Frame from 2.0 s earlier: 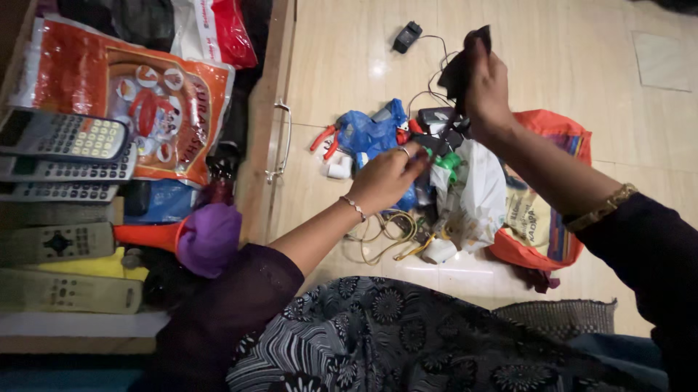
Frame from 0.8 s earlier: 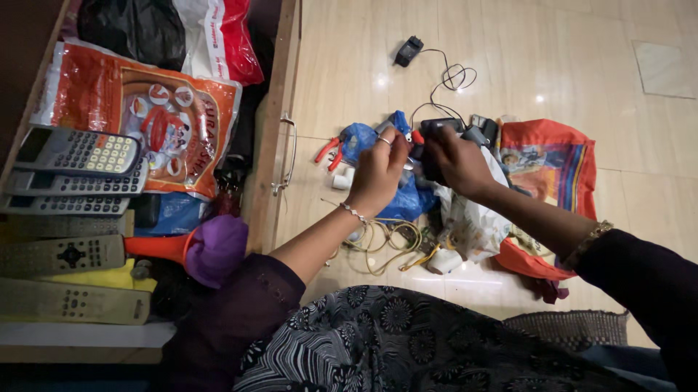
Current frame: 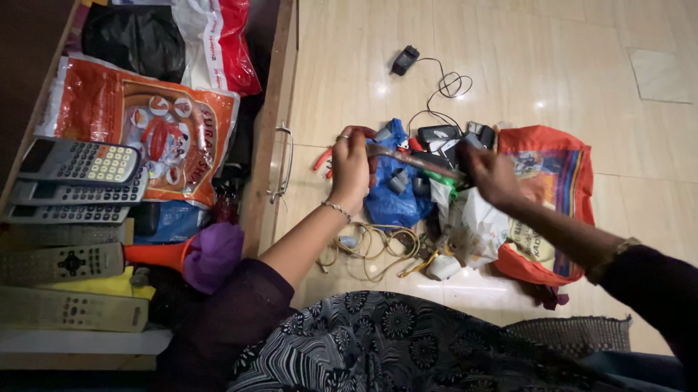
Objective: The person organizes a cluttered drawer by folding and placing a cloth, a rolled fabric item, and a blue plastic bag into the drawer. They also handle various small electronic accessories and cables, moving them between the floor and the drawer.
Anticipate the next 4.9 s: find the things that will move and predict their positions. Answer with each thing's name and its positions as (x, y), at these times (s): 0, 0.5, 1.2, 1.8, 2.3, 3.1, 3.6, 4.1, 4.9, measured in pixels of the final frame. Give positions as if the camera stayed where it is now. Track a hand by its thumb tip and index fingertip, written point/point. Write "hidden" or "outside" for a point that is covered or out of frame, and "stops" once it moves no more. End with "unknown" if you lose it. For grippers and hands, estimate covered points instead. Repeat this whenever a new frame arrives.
black cloth pouch with strap: (467, 161) (512, 116) (504, 120) (478, 142) (474, 155) (470, 169) (504, 162) (488, 180) hidden
long metal tongs: (414, 161) (453, 159) (181, 63) (246, 113) (232, 84) (256, 118) hidden hidden hidden
blue plastic bag: (395, 185) (395, 185) (395, 185) (395, 185) (395, 185) (395, 185) (395, 185) (395, 185) (407, 164)
left hand: (359, 132)/(372, 138) (435, 176)/(402, 187) (183, 98)/(178, 117) (240, 139)/(237, 143) (224, 126)/(218, 124) (248, 144)/(243, 144) (248, 92)/(251, 96) (300, 152)/(298, 99) (298, 160)/(298, 105)
right hand: (467, 151)/(465, 159) (524, 86)/(505, 104) (510, 93)/(493, 116) (479, 123)/(474, 149) (475, 142)/(468, 149) (467, 155)/(462, 162) (498, 153)/(492, 159) (491, 176)/(480, 167) (387, 220)/(393, 212)

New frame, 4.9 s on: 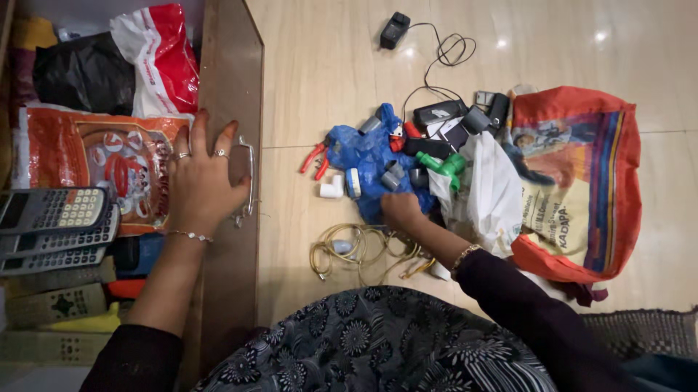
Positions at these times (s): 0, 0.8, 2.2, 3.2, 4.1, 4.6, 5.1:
blue plastic bag: (371, 163) (382, 152) (372, 169) stops
white plastic bag: (489, 194) (489, 194) (483, 191) (452, 214) stops
orange and cream printed cloth bag: (573, 183) (573, 183) (573, 183) (559, 155) (571, 131) (524, 150) (431, 169)
left hand: (246, 181)/(232, 125) (240, 179)/(230, 129) (232, 172)/(223, 129) (224, 161)/(207, 126) (224, 158)/(210, 124) (341, 143)/(319, 129) (386, 162)/(381, 167)
right hand: (382, 214)/(389, 205) (436, 150)/(435, 155) (501, 213)/(506, 215) (564, 197)/(613, 196) (596, 111)/(609, 106) (534, 130)/(532, 125) (381, 229)/(374, 210)

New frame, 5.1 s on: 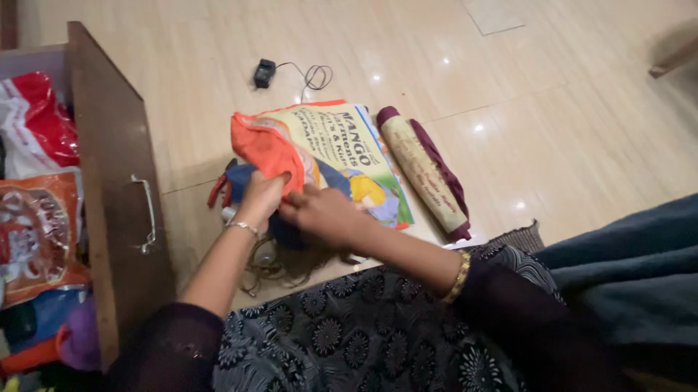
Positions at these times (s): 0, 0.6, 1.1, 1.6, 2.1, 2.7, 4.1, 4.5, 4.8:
black cloth pouch with strap: hidden (397, 110) (395, 186) stops
orange and cream printed cloth bag: (322, 163) (312, 190) (291, 180) (267, 194) (273, 197) (280, 192) (263, 173) (244, 157) (205, 206)
left hand: (288, 172)/(286, 178) (255, 164)/(255, 159) (223, 136)/(231, 126) (189, 132)/(198, 117) (210, 141)/(225, 129) (238, 140)/(233, 142) (195, 167)/(134, 133) (207, 146)/(213, 147) (186, 158)/(197, 165)
right hand: (293, 223)/(283, 208) (388, 123)/(395, 113) (396, 150)/(403, 136) (336, 195)/(344, 181) (295, 221)/(296, 217) (295, 220)/(298, 224) (315, 148)/(316, 141) (246, 203)/(244, 170) (237, 191)/(233, 182)

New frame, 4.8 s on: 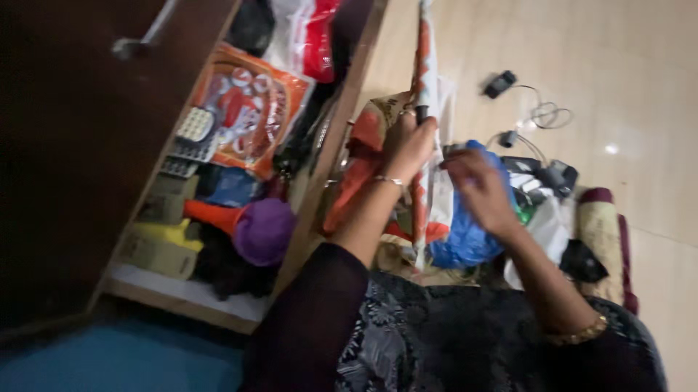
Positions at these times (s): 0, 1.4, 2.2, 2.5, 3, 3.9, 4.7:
orange and cream printed cloth bag: (398, 163) (480, 161) (494, 122) (477, 103) (461, 156) (462, 177) (461, 186)
left hand: (431, 120)/(427, 129) (449, 118)/(454, 118) (446, 154)/(426, 127) (423, 118)/(405, 107) (430, 175)/(450, 141) (445, 199)/(440, 185) (446, 208)/(426, 183)
right hand: (450, 174)/(448, 163) (520, 165)/(527, 156) (585, 138)/(610, 111) (521, 187)/(525, 165) (490, 193)/(510, 169) (506, 185)/(517, 179) (496, 209)/(514, 171)

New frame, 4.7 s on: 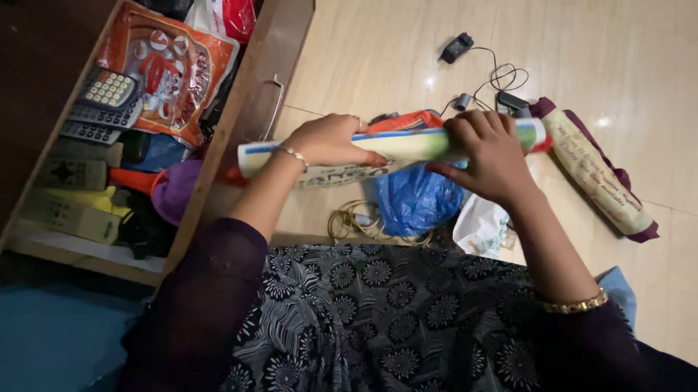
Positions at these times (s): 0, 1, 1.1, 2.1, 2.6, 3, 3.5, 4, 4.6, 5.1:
orange and cream printed cloth bag: (398, 147) (384, 175) (383, 175) (380, 178) (387, 174) (382, 182) (383, 167) (377, 186) (387, 173) (392, 165)
left hand: (381, 169)/(368, 147) (371, 190)/(363, 158) (372, 187)/(358, 155) (382, 173)/(364, 150) (370, 189)/(360, 161) (379, 180)/(363, 148) (365, 190)/(351, 165) (360, 179)/(352, 143) (370, 181)/(360, 146) (368, 162)/(362, 123)
right hand: (433, 169)/(450, 129) (431, 161)/(452, 128) (431, 161)/(451, 132) (426, 161)/(450, 126) (425, 162)/(443, 128) (423, 176)/(437, 131) (433, 169)/(446, 136) (431, 195)/(438, 141) (429, 174)/(454, 139) (436, 168)/(439, 149)

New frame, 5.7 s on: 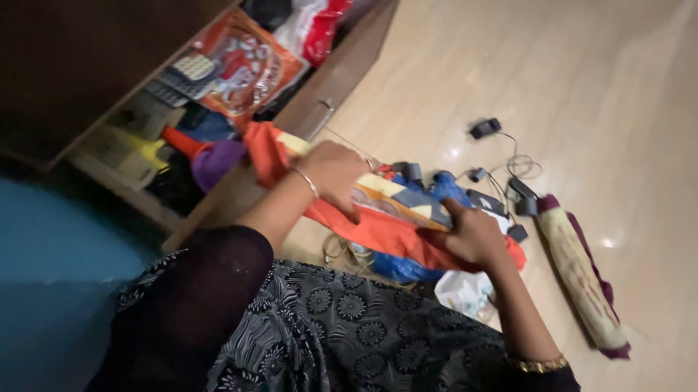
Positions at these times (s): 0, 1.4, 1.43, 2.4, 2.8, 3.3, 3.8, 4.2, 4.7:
orange and cream printed cloth bag: (382, 205) (265, 59) (264, 54) (174, 3) outside outside stops
stack of grey calculators: (185, 79) (185, 79) (185, 79) (185, 79) (185, 79) (151, 67) (152, 62) (143, 53) (91, 83)
left hand: (351, 221)/(364, 174) (316, 184)/(324, 166) (315, 186)/(323, 169) (315, 194)/(314, 184) (313, 194)/(317, 186) (318, 186)/(316, 177) (329, 199)/(326, 194) (331, 201)/(337, 198) (249, 52)/(231, 25)
right hand: (420, 234)/(440, 210) (288, 96)/(285, 95) (286, 90)/(284, 87) (191, 44)/outside (198, 67)/(181, 28) (175, 103)/(169, 35) (183, 87)/(173, 40) (198, 86)/(196, 62) (190, 99)/(178, 75)

